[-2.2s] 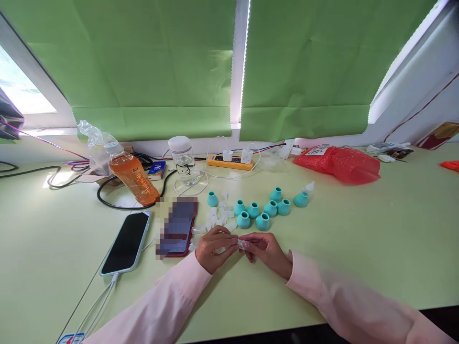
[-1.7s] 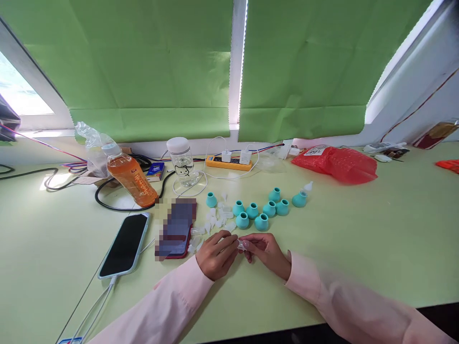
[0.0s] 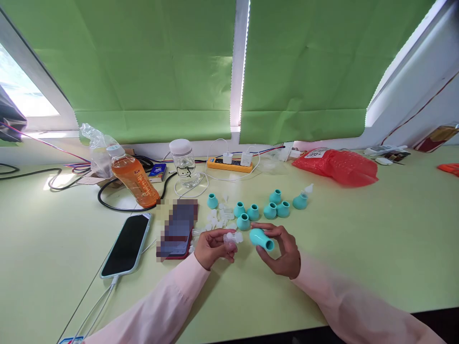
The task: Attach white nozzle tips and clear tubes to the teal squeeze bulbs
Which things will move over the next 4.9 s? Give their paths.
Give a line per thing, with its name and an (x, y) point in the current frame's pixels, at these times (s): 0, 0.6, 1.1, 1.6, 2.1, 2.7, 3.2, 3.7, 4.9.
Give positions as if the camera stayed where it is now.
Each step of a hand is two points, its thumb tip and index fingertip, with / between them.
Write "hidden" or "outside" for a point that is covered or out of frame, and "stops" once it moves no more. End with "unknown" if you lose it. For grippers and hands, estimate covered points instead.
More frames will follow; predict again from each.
teal squeeze bulb: (261, 240) (258, 252) (255, 253) (255, 252) (259, 246) (255, 252) (258, 250) stops
clear plastic tube: (234, 238) (237, 248) (236, 249) (236, 250) (248, 232) (244, 241) (241, 239) (241, 239) (242, 247)
left hand: (236, 246)/(237, 235) (241, 251)/(239, 246) (245, 258)/(243, 249) (242, 259)/(243, 248) (205, 233)/(212, 227) (209, 235)/(216, 225) (231, 248)/(228, 237) (233, 240)/(233, 236) (235, 245)/(235, 241)
right hand: (260, 248)/(265, 236) (248, 253)/(247, 248) (243, 259)/(246, 253) (241, 265)/(240, 248) (251, 242)/(250, 245) (245, 252)/(246, 255) (246, 252)/(245, 239) (248, 252)/(244, 241) (248, 253)/(244, 249)

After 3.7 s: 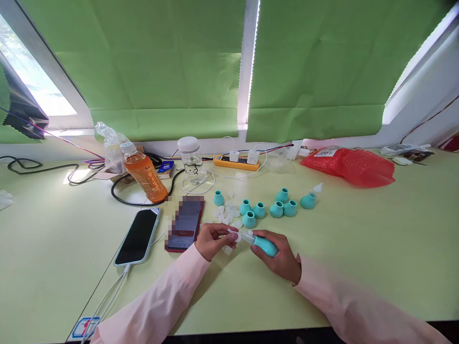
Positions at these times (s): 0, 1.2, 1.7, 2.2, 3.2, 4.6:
teal squeeze bulb: (266, 247) (265, 248) (263, 249) (264, 254) (264, 252) (243, 192)
clear plastic tube: (247, 236) (247, 243) (247, 241) (248, 244) (249, 247) (243, 184)
white nozzle tip: (235, 235) (238, 241) (236, 236) (236, 240) (238, 244) (244, 179)
left hand: (239, 236)/(238, 232) (240, 241)/(241, 237) (241, 238)/(241, 234) (243, 243)/(244, 239) (249, 253)/(249, 249) (233, 184)/(236, 175)
right hand: (253, 248)/(250, 237) (253, 249)/(250, 245) (252, 248)/(247, 243) (252, 255)/(248, 243) (252, 258)/(251, 249) (253, 252)/(249, 242)

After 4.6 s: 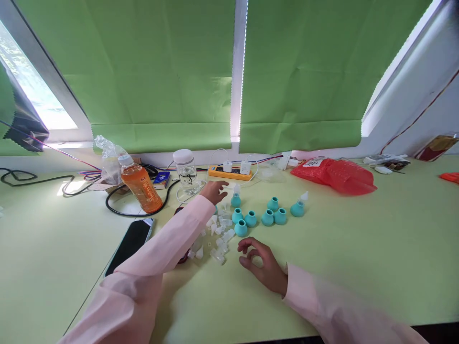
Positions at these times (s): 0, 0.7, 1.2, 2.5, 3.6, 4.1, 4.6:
clear plastic tube: (219, 257) (221, 263) (228, 260) (215, 298) (237, 246) stops
left hand: (225, 194)/(228, 186) (213, 235)/(218, 227) (208, 247)/(211, 243) (232, 247)/(233, 255) (229, 244)/(228, 240) (230, 246)/(232, 242) (229, 247)/(234, 243)
right hand: (242, 260)/(239, 250) (225, 270)/(220, 257) (229, 266)/(229, 258) (238, 275)/(237, 257) (237, 243)/(236, 246) (239, 246)/(234, 242) (238, 248)/(233, 240)

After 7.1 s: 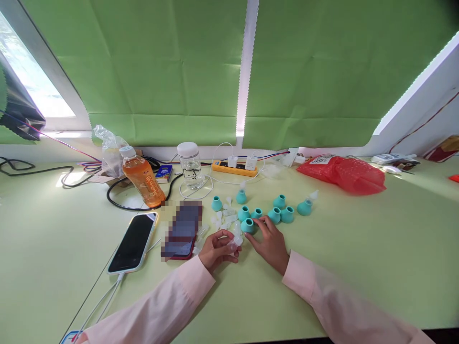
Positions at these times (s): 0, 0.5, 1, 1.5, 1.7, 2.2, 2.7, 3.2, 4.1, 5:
teal squeeze bulb: (247, 226) (255, 241) (255, 249) (253, 250) (254, 253) (256, 251) (255, 246) (256, 250) (256, 253) (255, 201)
clear plastic tube: (233, 246) (236, 241) (237, 247) (237, 250) (239, 254) (236, 246) (248, 235) (241, 239) (242, 244) (258, 194)
left hand: (237, 247)/(233, 240) (237, 246)/(234, 240) (242, 253)/(243, 244) (242, 257)/(244, 247) (243, 258)/(247, 250) (239, 254)/(241, 234) (224, 230)/(225, 225) (233, 240)/(232, 227) (235, 244)/(236, 238) (231, 246)/(240, 236)
right hand: (248, 233)/(250, 222) (256, 250)/(251, 237) (256, 247)/(248, 244) (246, 260)/(246, 252) (248, 266)/(245, 252) (244, 257)/(243, 244) (248, 244)/(247, 242) (247, 252)/(242, 238) (246, 254)/(242, 242) (258, 196)/(253, 184)

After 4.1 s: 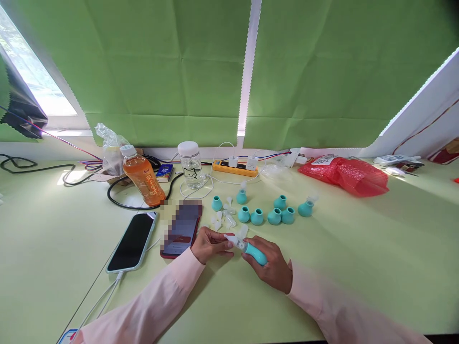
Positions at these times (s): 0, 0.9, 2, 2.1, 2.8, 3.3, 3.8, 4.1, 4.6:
teal squeeze bulb: (256, 254) (255, 201) stops
clear plastic tube: (242, 245) (259, 194) stops
white nozzle tip: (232, 239) hidden (260, 190) stops
clear plastic tube: hidden (243, 233) (245, 236) (246, 238) (240, 247) (242, 247) (240, 247) (241, 248) (238, 245)
left hand: (234, 244)/(236, 238) (230, 247)/(240, 236) (226, 237)/(230, 239) (227, 239)/(232, 234) (238, 246)/(240, 241) (235, 252)/(242, 238) (239, 256)/(244, 238) (239, 254)/(244, 240) (237, 250)/(235, 229)
right hand: (246, 254)/(242, 243) (259, 196)/(253, 184) (245, 240)/(240, 235) (246, 241)/(240, 235) (243, 250)/(241, 246) (244, 247)/(241, 244) (246, 245)/(241, 243) (246, 247)/(239, 245) (246, 249)/(240, 242)

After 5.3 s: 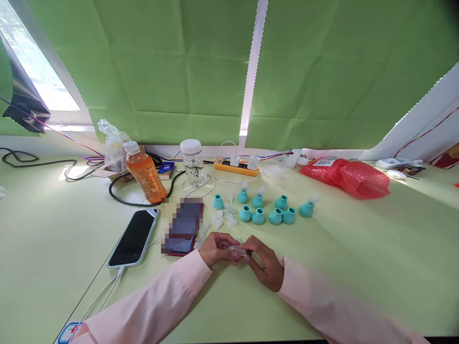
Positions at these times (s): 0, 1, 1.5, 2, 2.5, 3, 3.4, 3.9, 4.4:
teal squeeze bulb: (258, 217) (260, 217) (260, 217) (259, 218) (248, 249) (250, 247) (256, 246) (253, 252) (253, 251)
clear plastic tube: (240, 251) (227, 235) (227, 231) (227, 232) (227, 230) (235, 236) (236, 238) (238, 245) (237, 249)
left hand: (240, 256)/(239, 249) (229, 232)/(234, 228) (226, 227)/(232, 224) (228, 229)/(232, 225) (229, 229)/(233, 223) (236, 237)/(234, 237) (240, 244)/(238, 237) (241, 248)/(238, 242) (243, 253)/(241, 246)
right hand: (246, 257)/(239, 251) (258, 220)/(262, 209) (258, 221)/(260, 210) (259, 223)/(260, 215) (247, 254)/(241, 239) (246, 253)/(241, 239) (249, 247)/(248, 240) (251, 250)/(244, 244) (245, 259)/(244, 251)

